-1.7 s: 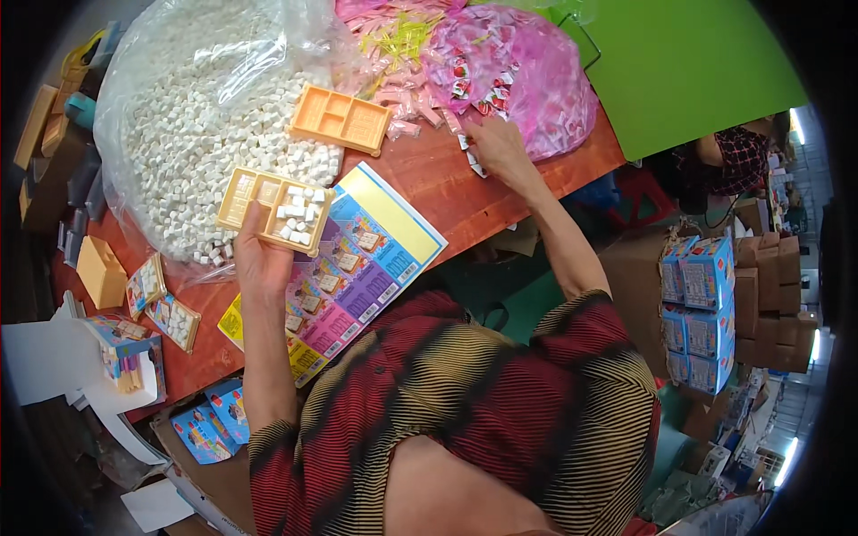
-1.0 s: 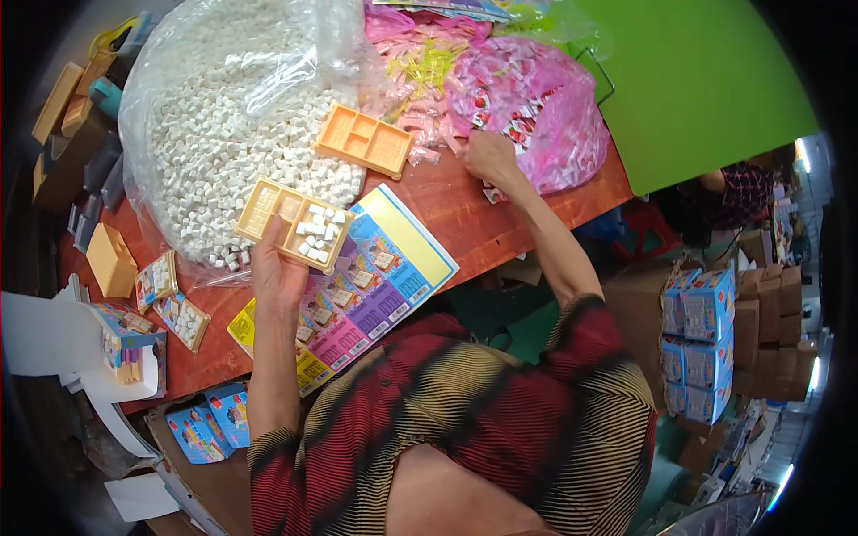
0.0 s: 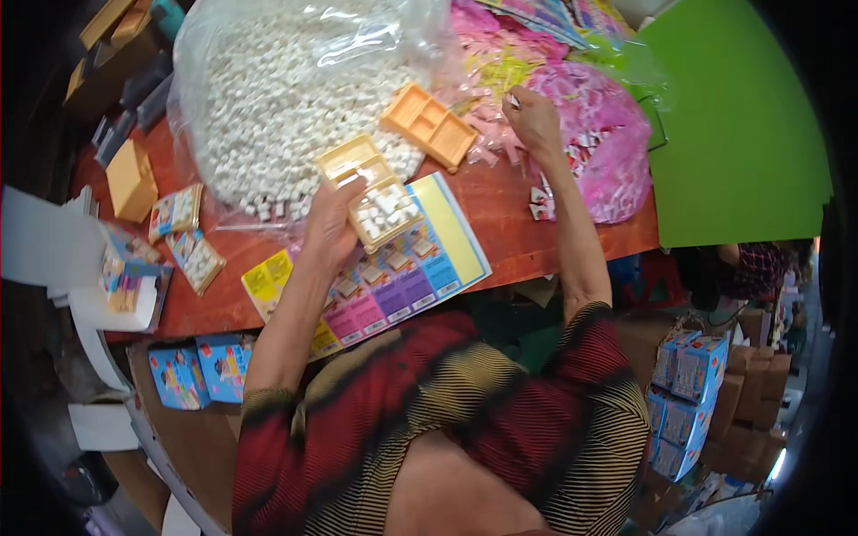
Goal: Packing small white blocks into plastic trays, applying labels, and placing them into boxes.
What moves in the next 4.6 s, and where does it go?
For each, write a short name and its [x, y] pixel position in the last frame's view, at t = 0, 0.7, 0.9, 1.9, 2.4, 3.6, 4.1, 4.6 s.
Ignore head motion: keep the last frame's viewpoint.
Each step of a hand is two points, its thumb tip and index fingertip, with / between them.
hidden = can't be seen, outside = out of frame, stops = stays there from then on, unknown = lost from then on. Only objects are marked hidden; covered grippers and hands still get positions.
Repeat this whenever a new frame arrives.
orange plastic compartment tray: [369, 192] [387, 204] [385, 203] [230, 238] [249, 229] [337, 226] [344, 255] [353, 237]
sheet of colourful labels: [369, 268] [369, 268] [369, 268] [369, 273] [367, 273] [367, 273] [371, 283] [369, 292]
blue label strip: [425, 245] [425, 245] [425, 245] [425, 245] [425, 245] [425, 245] [425, 245] [428, 267]
strawberry-print sachet: [513, 100] hidden hidden [199, 214] [220, 207] [325, 191] [337, 221] [351, 202]
left hand: [370, 182]/[368, 161] [394, 200]/[393, 170] [388, 195]/[385, 165] [221, 231]/[220, 208] [238, 220]/[243, 199] [334, 218]/[332, 197] [349, 245]/[342, 221] [357, 232]/[360, 211]
right hand: [508, 108]/[512, 106] [369, 182]/[358, 150] [368, 174]/[349, 150] [324, 258]/[315, 223] [361, 184]/[343, 176] [364, 211]/[358, 187] [424, 215]/[421, 202] [430, 234]/[403, 216]

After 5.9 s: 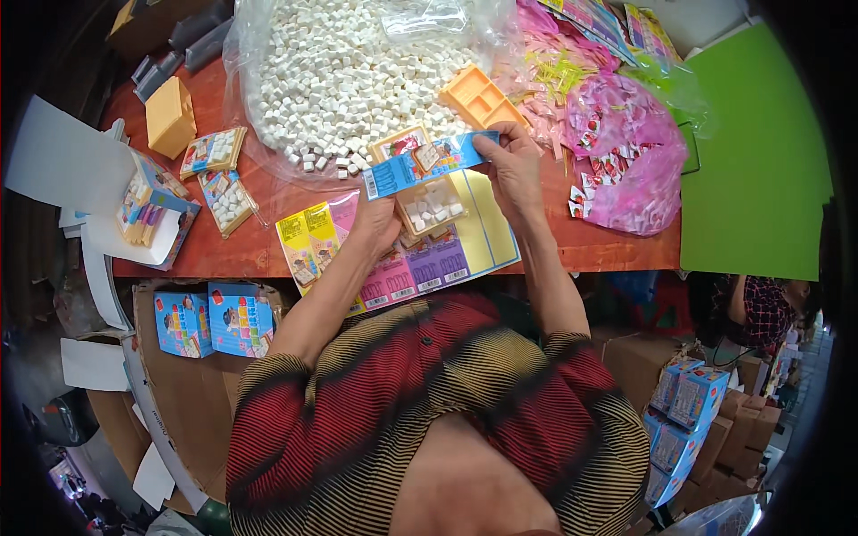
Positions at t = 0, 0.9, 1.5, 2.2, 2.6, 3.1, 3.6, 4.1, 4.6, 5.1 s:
orange plastic compartment tray: [417, 181] [419, 177] [409, 169] [441, 160] [440, 153] [421, 166] [360, 174] [215, 161] [217, 139] [217, 139]
blue label strip: [429, 161] [423, 165] [404, 172] [426, 154] [436, 156] [417, 174] [351, 177] [210, 152] [206, 135] [206, 135]
strawberry-print sachet: [404, 145] [406, 140] [400, 136] [443, 123] [442, 126] [432, 144] [368, 148] [202, 141] hidden hidden
left hand: [404, 164]/[411, 156] [405, 166]/[409, 158] [411, 166]/[400, 142] [419, 163]/[425, 158] [425, 166]/[413, 149] [421, 175]/[426, 172] [366, 175]/[368, 171] [211, 149]/[201, 156] [301, 135]/[279, 116] [400, 165]/[393, 141]
right hand: [482, 139]/[491, 130] [454, 147]/[466, 127] [439, 157]/[435, 150] [456, 158]/[452, 154] [456, 164]/[456, 155] [444, 177]/[436, 156] [384, 179]/[384, 150] [388, 185]/[373, 172] [494, 126]/[497, 128] [497, 135]/[500, 139]

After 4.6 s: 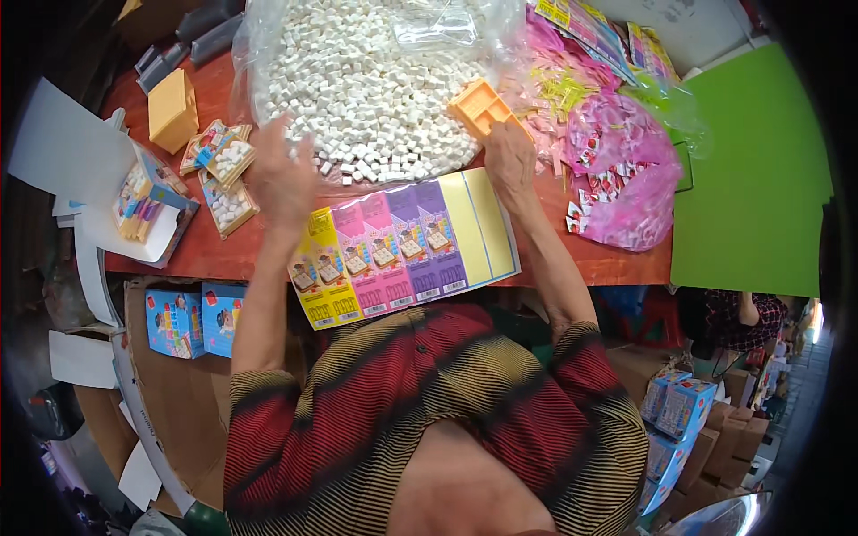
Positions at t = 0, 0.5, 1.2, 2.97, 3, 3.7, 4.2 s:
orange plastic compartment tray: [489, 115] [489, 115] [457, 93] [377, 112] [375, 111] [373, 116] [361, 120]
left hand: [308, 139]/[286, 118] [405, 175]/[399, 150] [437, 128]/[438, 122] [379, 105]/[384, 96] [379, 104]/[384, 96] [377, 108]/[380, 100] [364, 109]/[371, 103]
right hand: [496, 140]/[499, 142] [498, 149]/[500, 152] [475, 141]/[481, 140] [398, 105]/[395, 98] [402, 105]/[397, 98] [408, 104]/[408, 101] [433, 120]/[434, 120]

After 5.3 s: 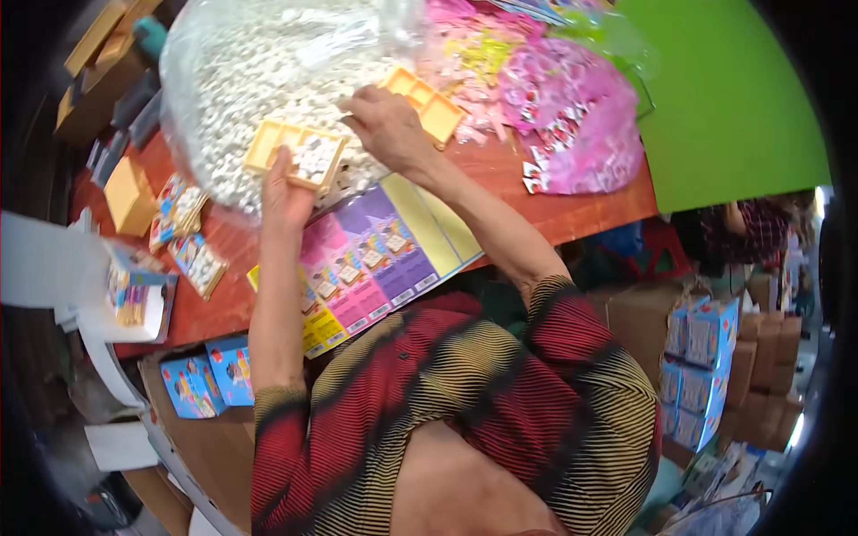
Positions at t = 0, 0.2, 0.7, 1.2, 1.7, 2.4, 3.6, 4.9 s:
orange plastic compartment tray: [295, 154] [298, 161] [321, 159] [321, 160] [326, 160] [355, 167] [394, 180] hidden
left hand: [291, 146]/[298, 135] [288, 154]/[295, 143] [311, 152]/[324, 142] [309, 154]/[322, 145] [318, 155]/[328, 146] [350, 163]/[354, 151] [395, 179]/[400, 157] unknown
right hand: [357, 121]/[357, 110] [466, 124]/[468, 118] [531, 177]/[530, 172] [512, 128]/[521, 134] [509, 135]/[520, 139] [507, 145]/[510, 136] [372, 150]/[354, 139] [314, 174]/[309, 174]

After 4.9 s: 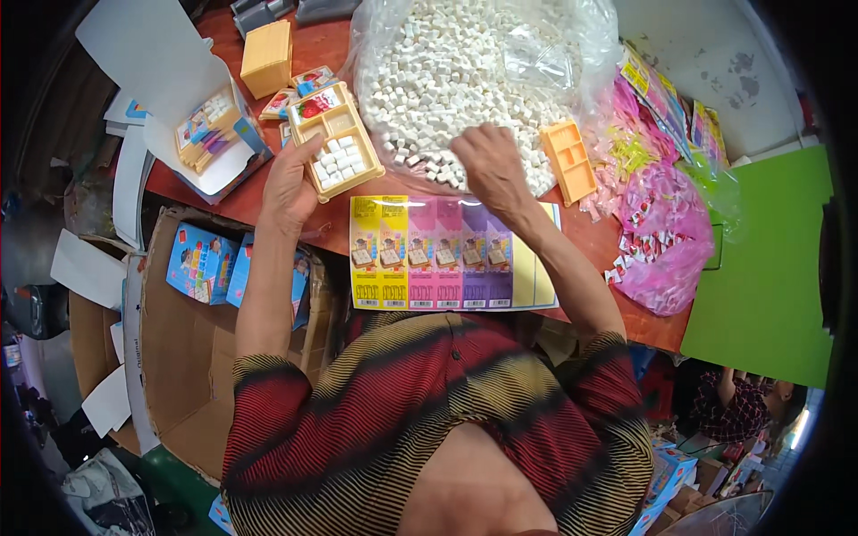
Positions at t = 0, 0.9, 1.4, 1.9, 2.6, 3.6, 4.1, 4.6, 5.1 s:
orange plastic compartment tray: hidden [478, 164] [471, 165] [473, 167] [454, 177] [461, 204] stops
stack of empty orange trays: [568, 162] [568, 162] [567, 156] [569, 155] [545, 138] stops
purple label strip: [499, 253] [499, 253] [499, 253] [499, 253] [499, 253] [499, 253] [499, 253] [511, 274] [509, 275]
strawberry-print sachet: hidden [475, 126] [468, 131] [473, 131] [454, 143] [475, 174] stops
right hand: [469, 156]/[465, 154] [509, 179]/[512, 192] [564, 182]/[568, 184] [568, 181]/[571, 185] [538, 169]/[543, 174] [534, 237]/[528, 222] [505, 238]/[506, 215] [514, 238]/[514, 211] [522, 249]/[513, 226]

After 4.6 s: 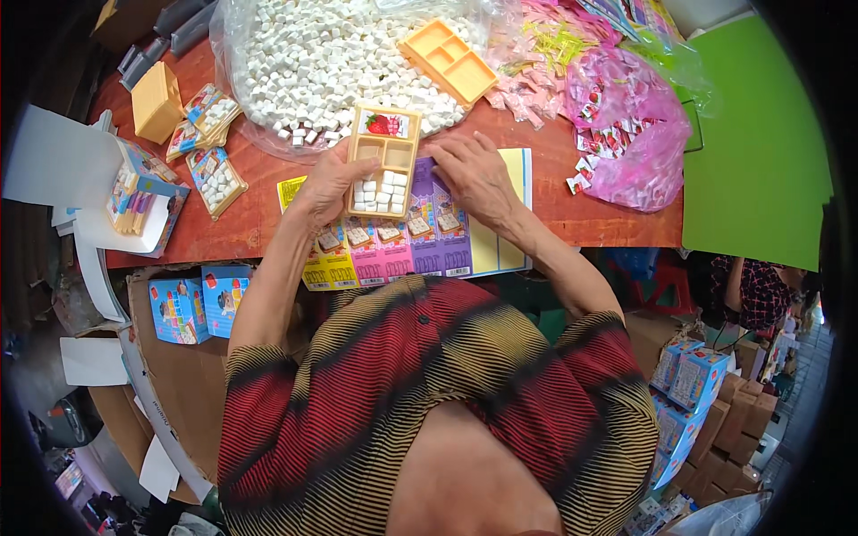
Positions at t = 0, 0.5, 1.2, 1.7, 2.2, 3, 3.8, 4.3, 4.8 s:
orange plastic compartment tray: [383, 162] [380, 165] [367, 157] [406, 142] [411, 144] [430, 132] [410, 132] [333, 142] [211, 145]
purple label strip: [450, 218] [449, 220] [592, 182] [399, 139] [405, 137] [394, 134] [376, 143] [288, 157] [199, 138]
strawberry-print sachet: [386, 125] [383, 129] [365, 122] [393, 106] [399, 108] [431, 94] [409, 106] [320, 113] [192, 127]
left hand: [383, 164]/[388, 146] [383, 165]/[389, 149] [371, 157]/[378, 137] [398, 136]/[404, 121] [406, 142]/[411, 130] [420, 139]/[426, 125] [408, 140]/[415, 139] [340, 148]/[340, 134] [213, 142]/[180, 154]
right hand: [448, 176]/[437, 149] [462, 185]/[442, 164] [654, 184]/[654, 177] [468, 107]/[480, 99] [462, 119]/[474, 114] [457, 131]/[443, 126] [431, 141]/[418, 132] [359, 152]/[356, 134] [471, 94]/[480, 99]

